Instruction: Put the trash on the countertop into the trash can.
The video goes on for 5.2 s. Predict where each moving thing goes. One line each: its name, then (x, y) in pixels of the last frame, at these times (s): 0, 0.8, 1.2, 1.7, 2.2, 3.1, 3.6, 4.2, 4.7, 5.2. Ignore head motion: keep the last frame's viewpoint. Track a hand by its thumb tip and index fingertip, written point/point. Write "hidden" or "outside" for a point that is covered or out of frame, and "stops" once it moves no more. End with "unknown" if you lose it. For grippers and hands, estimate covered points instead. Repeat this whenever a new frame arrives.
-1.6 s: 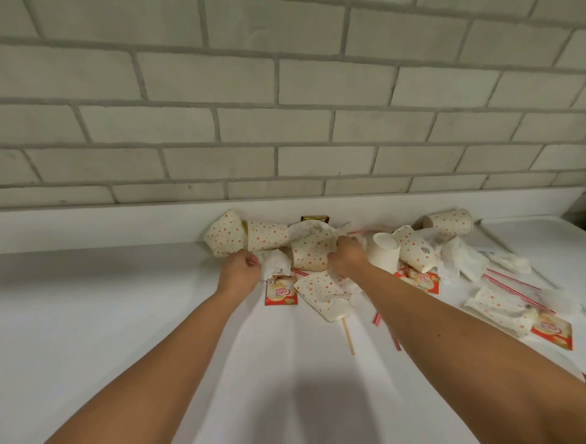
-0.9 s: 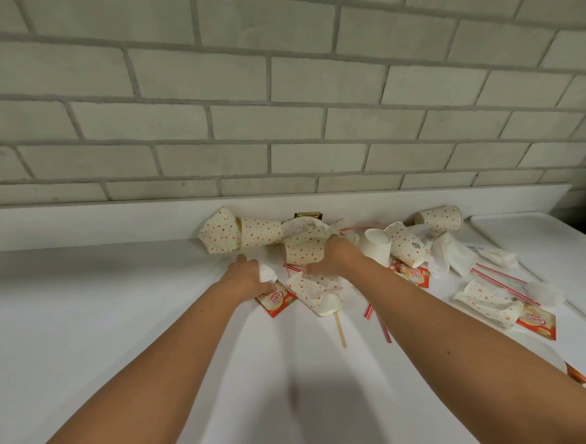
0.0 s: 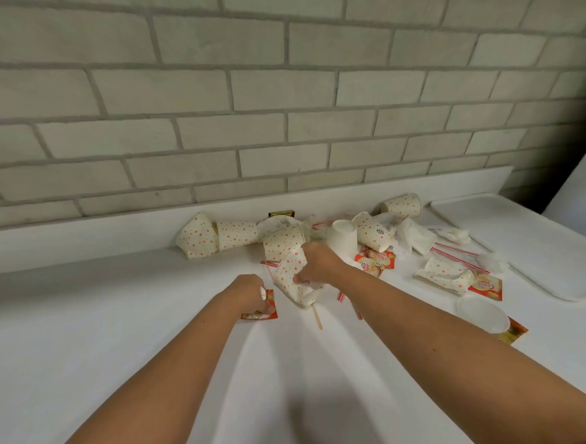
red creamer packet with crumpled tissue: (264, 308) (440, 318) outside outside outside outside hidden hidden hidden hidden
flattened polka-dot paper cup: (295, 277) (480, 328) outside outside outside outside hidden hidden hidden hidden
crumpled white napkin: hidden (326, 269) (326, 269) (326, 269) (326, 269) (326, 269) (326, 269) (330, 267) (318, 262) (254, 278)
left hand: (276, 308)/(261, 296) (434, 300)/(428, 297) outside outside outside outside (404, 326)/(410, 333) (297, 294)/(299, 295) (300, 249)/(304, 253) (251, 262)/(254, 250)
right hand: (293, 278)/(302, 253) (467, 318)/(469, 301) outside outside outside outside (482, 357)/(478, 357) (355, 298)/(361, 293) (344, 249)/(351, 256) (290, 263)/(278, 261)

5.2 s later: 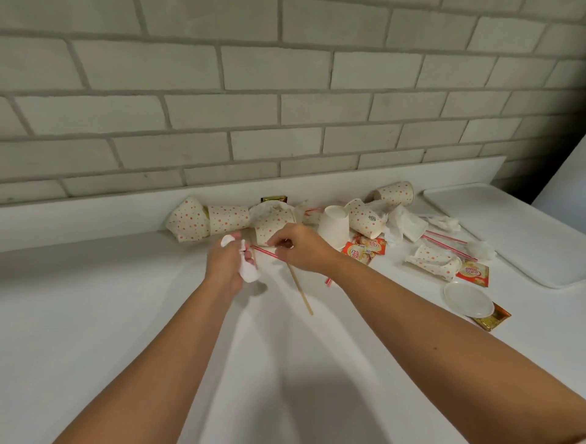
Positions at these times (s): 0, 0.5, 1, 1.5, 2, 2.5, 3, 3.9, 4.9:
crumpled white napkin: (244, 263) (212, 269) (205, 274) (192, 274) (198, 272) (216, 269) (232, 269) (364, 263) outside
red straws with wooden stirrer: (266, 252) (251, 248) (223, 259) (228, 265) (240, 276) (287, 296) (280, 298) (407, 307) outside
left hand: (240, 246)/(243, 234) (211, 239)/(211, 242) (200, 245)/(203, 246) (186, 244)/(188, 245) (193, 242)/(196, 243) (214, 241)/(218, 239) (233, 243)/(235, 241) (389, 246)/(387, 259) outside
right hand: (280, 247)/(268, 245) (250, 262)/(263, 259) (225, 253)/(239, 236) (238, 271)/(237, 265) (262, 289)/(261, 288) (306, 288)/(294, 291) (294, 301)/(294, 300) (435, 324)/(426, 325) outside

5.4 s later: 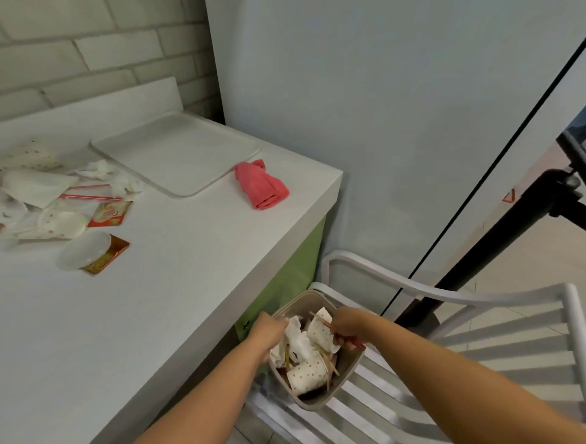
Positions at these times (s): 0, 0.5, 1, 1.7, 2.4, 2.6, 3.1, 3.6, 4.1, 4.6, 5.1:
red straws with wooden stirrer: (337, 333) (289, 354) stops
bunch of red straws: outside outside outside outside outside (17, 297) (12, 293) outside outside outside outside
left hand: (289, 317)/(266, 315) (283, 306)/(273, 296) (205, 274)/(218, 279) outside outside outside outside outside outside outside outside
right hand: (340, 331)/(335, 335) (300, 315)/(309, 320) (230, 298)/(240, 301) outside outside outside outside outside outside outside outside

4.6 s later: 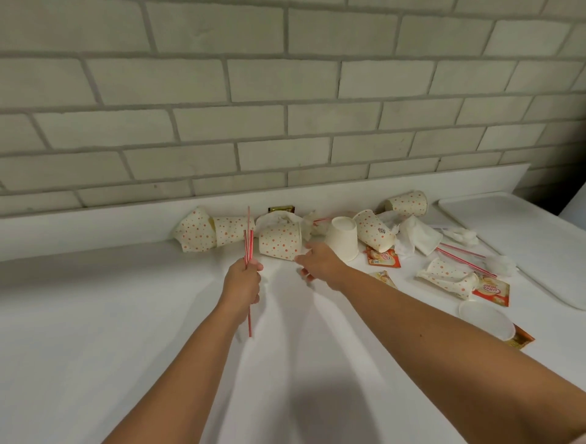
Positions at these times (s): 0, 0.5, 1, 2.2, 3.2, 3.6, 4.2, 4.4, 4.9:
bunch of red straws: (250, 270) (195, 262) (146, 265) (120, 280) (299, 262) (449, 289) outside outside outside
polka-dot paper cup: (281, 241) (254, 237) (187, 251) (149, 251) (317, 216) (453, 240) outside outside outside
dented polka-dot paper cup: (195, 231) (195, 231) (195, 231) (192, 219) (352, 178) (513, 199) outside outside outside
left hand: (251, 260)/(262, 268) (212, 238)/(215, 250) (170, 236)/(166, 249) (117, 241)/(140, 251) (296, 200)/(311, 213) (432, 219)/(456, 250) outside outside outside
right hand: (297, 258)/(303, 245) (268, 232)/(267, 241) (214, 230)/(212, 242) (200, 202)/(190, 197) (332, 189)/(352, 162) (492, 228)/(494, 199) outside outside outside

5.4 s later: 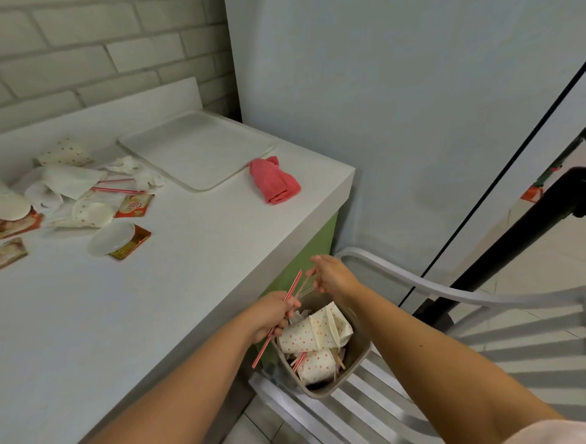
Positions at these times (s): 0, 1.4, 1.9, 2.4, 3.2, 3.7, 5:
bunch of red straws: (278, 319) (323, 362) hidden hidden hidden hidden hidden
left hand: (290, 301)/(298, 308) (307, 309)/(293, 275) (290, 274)/(301, 255) (120, 248)/(130, 239) outside outside outside
right hand: (316, 258)/(309, 263) (317, 356)/(320, 357) (299, 314)/(307, 312) (153, 276)/(170, 268) outside outside outside

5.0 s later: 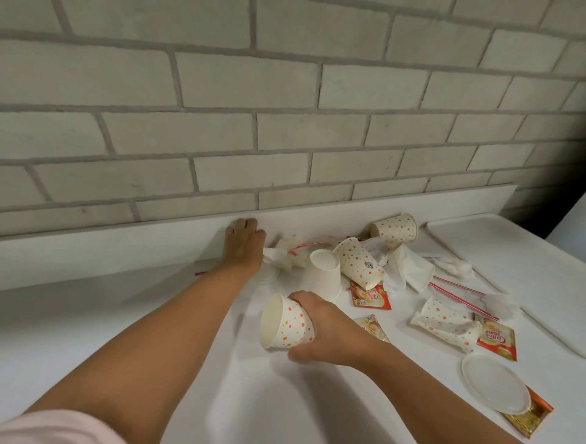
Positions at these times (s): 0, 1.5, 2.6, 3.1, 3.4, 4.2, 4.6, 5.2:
polka-dot paper cup: (287, 323) (517, 395) outside outside outside outside outside outside
crumpled white tissue: (275, 255) (516, 331) outside outside hidden outside outside outside
red creamer packet: (372, 328) hidden (400, 374) outside outside outside outside hidden
left hand: (258, 246)/(257, 234) (471, 338)/(471, 340) (411, 379)/(397, 344) outside outside outside outside outside
right hand: (286, 350)/(282, 298) (469, 405)/(477, 341) outside outside outside outside outside outside

